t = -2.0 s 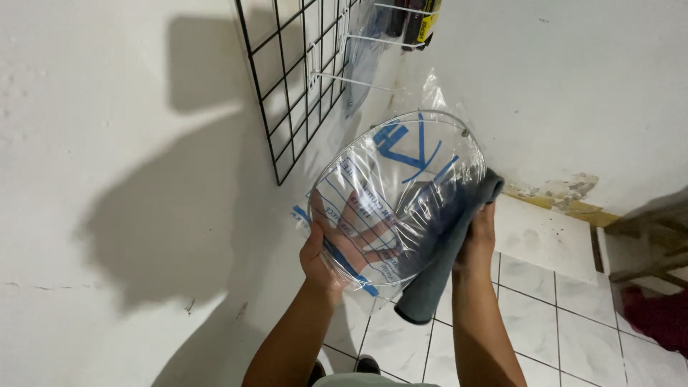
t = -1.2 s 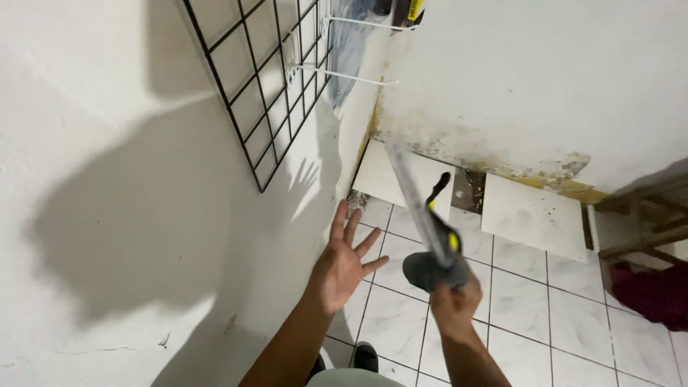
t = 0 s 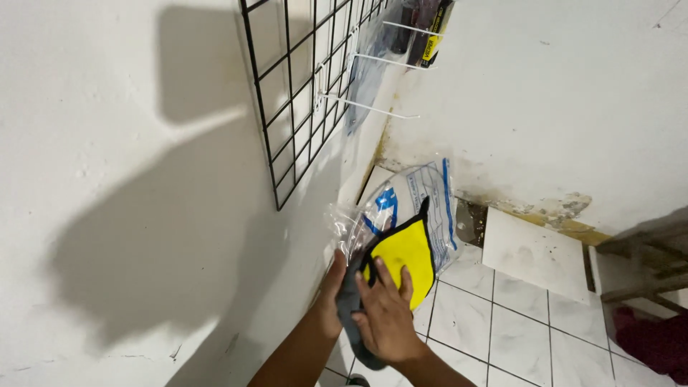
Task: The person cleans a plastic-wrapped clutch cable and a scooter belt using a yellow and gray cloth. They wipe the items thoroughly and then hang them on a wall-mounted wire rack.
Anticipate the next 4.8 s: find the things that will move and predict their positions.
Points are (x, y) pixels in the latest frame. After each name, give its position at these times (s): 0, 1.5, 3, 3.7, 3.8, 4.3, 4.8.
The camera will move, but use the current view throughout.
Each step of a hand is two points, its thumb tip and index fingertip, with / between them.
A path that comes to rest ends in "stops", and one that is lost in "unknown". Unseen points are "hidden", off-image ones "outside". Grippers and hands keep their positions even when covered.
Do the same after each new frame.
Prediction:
plastic-wrapped clutch cable: (396, 217) (369, 237) (374, 250) (399, 217) (400, 212) (379, 255) (378, 255)
yellow and gray cloth: (392, 274) (407, 255) (411, 262) (391, 277) (395, 268) (417, 258) (420, 246)
left hand: (337, 257)/(373, 260) (359, 293)/(370, 266) (355, 316)/(357, 269) (349, 307)/(354, 291) (346, 308)/(350, 279) (351, 319)/(359, 268) (359, 318)/(365, 262)
right hand: (353, 310)/(359, 270) (374, 268)/(382, 225) (401, 252)/(404, 219) (352, 309)/(345, 274) (360, 298)/(359, 261) (416, 230)/(423, 199) (411, 240)/(413, 204)

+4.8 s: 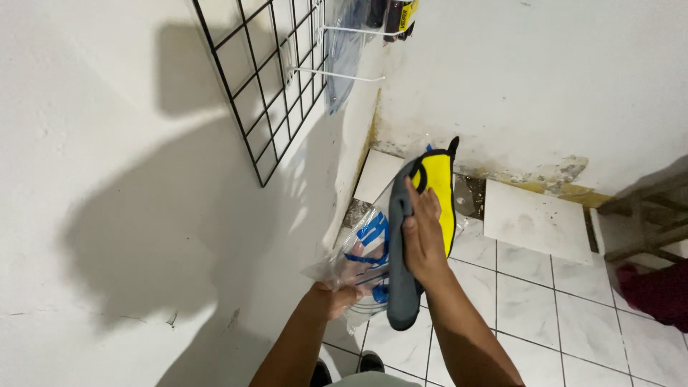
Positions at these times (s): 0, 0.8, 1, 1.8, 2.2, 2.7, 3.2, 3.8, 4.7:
plastic-wrapped clutch cable: (374, 239) (379, 226) (369, 216) (370, 185) (379, 181) (392, 183) (390, 183) (397, 191) (400, 180)
yellow and gray cloth: (414, 226) (407, 241) (397, 250) (379, 258) (376, 261) (381, 255) (382, 263) (414, 252) (405, 238)
left hand: (361, 302)/(362, 246) (363, 278)/(368, 236) (362, 264)/(362, 239) (336, 247)/(325, 185) (346, 238)/(342, 189) (342, 242)/(352, 234) (337, 226)/(346, 189) (338, 237)/(350, 196) (359, 248)/(373, 246)
right hand: (404, 220)/(405, 185) (412, 209)/(409, 184) (407, 235)/(405, 208) (379, 292)/(372, 262) (359, 308)/(354, 277) (358, 305)/(352, 269) (357, 306)/(352, 269) (400, 278)/(406, 236) (374, 257)/(378, 213)

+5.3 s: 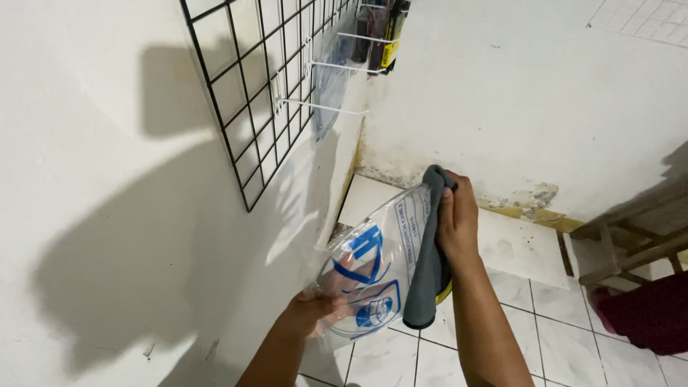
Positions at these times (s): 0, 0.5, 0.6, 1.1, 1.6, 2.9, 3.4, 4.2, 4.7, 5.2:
plastic-wrapped clutch cable: (378, 258) (364, 254) (363, 261) (358, 266) (359, 286) (363, 271) (357, 288) (295, 301) (352, 275) (345, 260)
yellow and gray cloth: (430, 249) (433, 261) (432, 264) (419, 266) (419, 281) (403, 265) (400, 285) (378, 281) (406, 278) (459, 269)
left hand: (334, 301)/(337, 290) (309, 289)/(312, 265) (312, 295)/(316, 272) (303, 262)/(289, 235) (353, 255)/(352, 249) (348, 261)/(350, 258) (362, 263)/(358, 253) (370, 255)/(366, 254) (347, 239)/(345, 240) (332, 230)/(330, 230)
right hand: (444, 189)/(436, 173) (456, 195)/(434, 173) (442, 215)/(433, 177) (420, 232)/(421, 227) (421, 248)/(422, 239) (425, 255)/(417, 230) (402, 271)/(393, 254) (388, 272)/(378, 251) (423, 269)/(414, 256) (472, 271)/(479, 252)

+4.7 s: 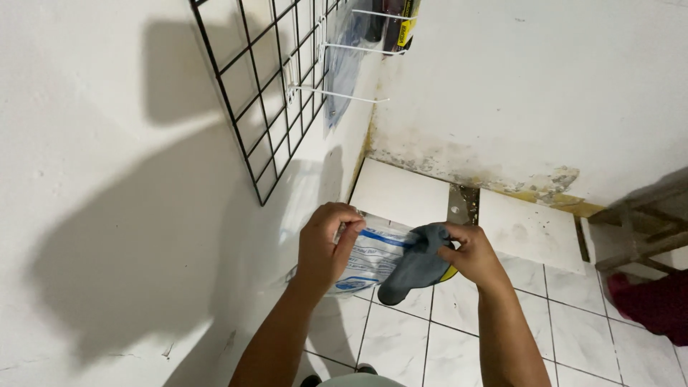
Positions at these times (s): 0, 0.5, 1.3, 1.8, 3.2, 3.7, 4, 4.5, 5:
plastic-wrapped clutch cable: (365, 258) (360, 244) (357, 261) (365, 248) (358, 267) (357, 260) (359, 236) (363, 255) (358, 244)
yellow and gray cloth: (419, 260) (473, 251) (401, 264) (438, 252) (409, 261) (401, 257) (410, 267) (402, 252) (406, 258)
left hand: (362, 222)/(360, 224) (347, 213)/(345, 213) (366, 221)/(367, 224) (335, 214)/(340, 213) (397, 217)/(398, 212) (391, 207)/(392, 206) (366, 184)/(366, 185) (386, 212)/(386, 209) (372, 196)/(373, 202)
right hand: (437, 251)/(429, 238) (487, 253)/(496, 234) (411, 236)/(405, 218) (461, 236)/(456, 222) (404, 242)/(408, 228) (403, 240)/(407, 228) (414, 250)/(415, 238) (410, 245)/(410, 227) (412, 240)/(410, 231)

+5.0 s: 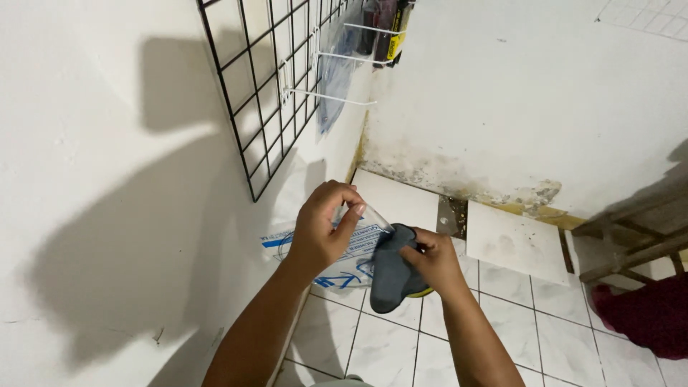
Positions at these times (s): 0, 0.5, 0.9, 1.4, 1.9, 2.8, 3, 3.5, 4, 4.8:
plastic-wrapped clutch cable: (349, 254) (341, 263) (364, 280) (355, 270) (363, 257) (352, 286) (352, 283) (297, 272) (346, 278) (347, 274)
yellow and gray cloth: (396, 269) (411, 290) (412, 279) (411, 272) (450, 260) (397, 275) (396, 277) (387, 275) (396, 284) (390, 274)
left hand: (362, 205)/(362, 211) (319, 210)/(317, 202) (366, 257)/(365, 256) (346, 251)/(347, 247) (338, 241)/(341, 238) (368, 244)/(370, 240) (367, 241)/(372, 238) (371, 252)/(372, 250) (350, 241)/(352, 237) (356, 236)/(359, 234)
right hand: (401, 251)/(399, 242) (417, 276)/(412, 266) (403, 266)/(395, 252) (417, 264)/(409, 248) (445, 259)/(472, 224) (386, 266)/(391, 229) (398, 262)/(402, 232) (382, 267)/(378, 237) (403, 273)/(395, 261) (385, 256)/(385, 249)

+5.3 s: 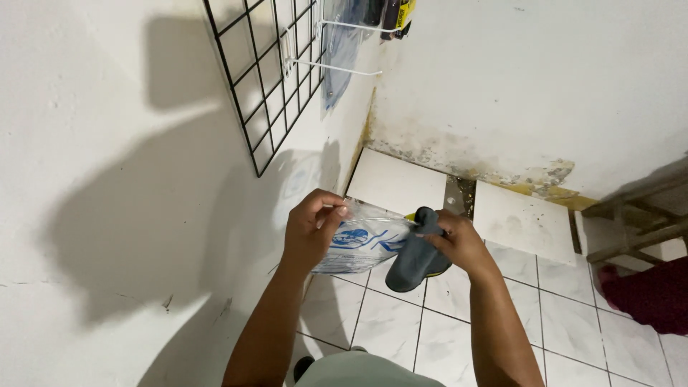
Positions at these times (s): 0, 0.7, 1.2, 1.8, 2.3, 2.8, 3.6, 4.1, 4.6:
plastic-wrapped clutch cable: (357, 239) (350, 249) (348, 245) (350, 230) (356, 239) (362, 243) (359, 247) (366, 260) (369, 257)
yellow and gray cloth: (419, 253) (398, 255) (414, 252) (434, 236) (452, 238) (446, 231) (407, 243) (397, 246) (401, 235)
left hand: (343, 209)/(345, 208) (344, 219)/(346, 216) (307, 220)/(308, 220) (287, 221)/(287, 219) (280, 223)/(280, 224) (281, 222)/(282, 220) (280, 219)/(282, 218) (384, 231)/(381, 200) (398, 211)/(395, 209)
right hand: (422, 239)/(423, 232) (400, 238)/(399, 231) (428, 240)/(426, 234) (466, 218)/(462, 203) (494, 216)/(493, 201) (460, 248)/(465, 201) (416, 241)/(413, 237) (404, 251)/(408, 234) (405, 242)/(410, 218)

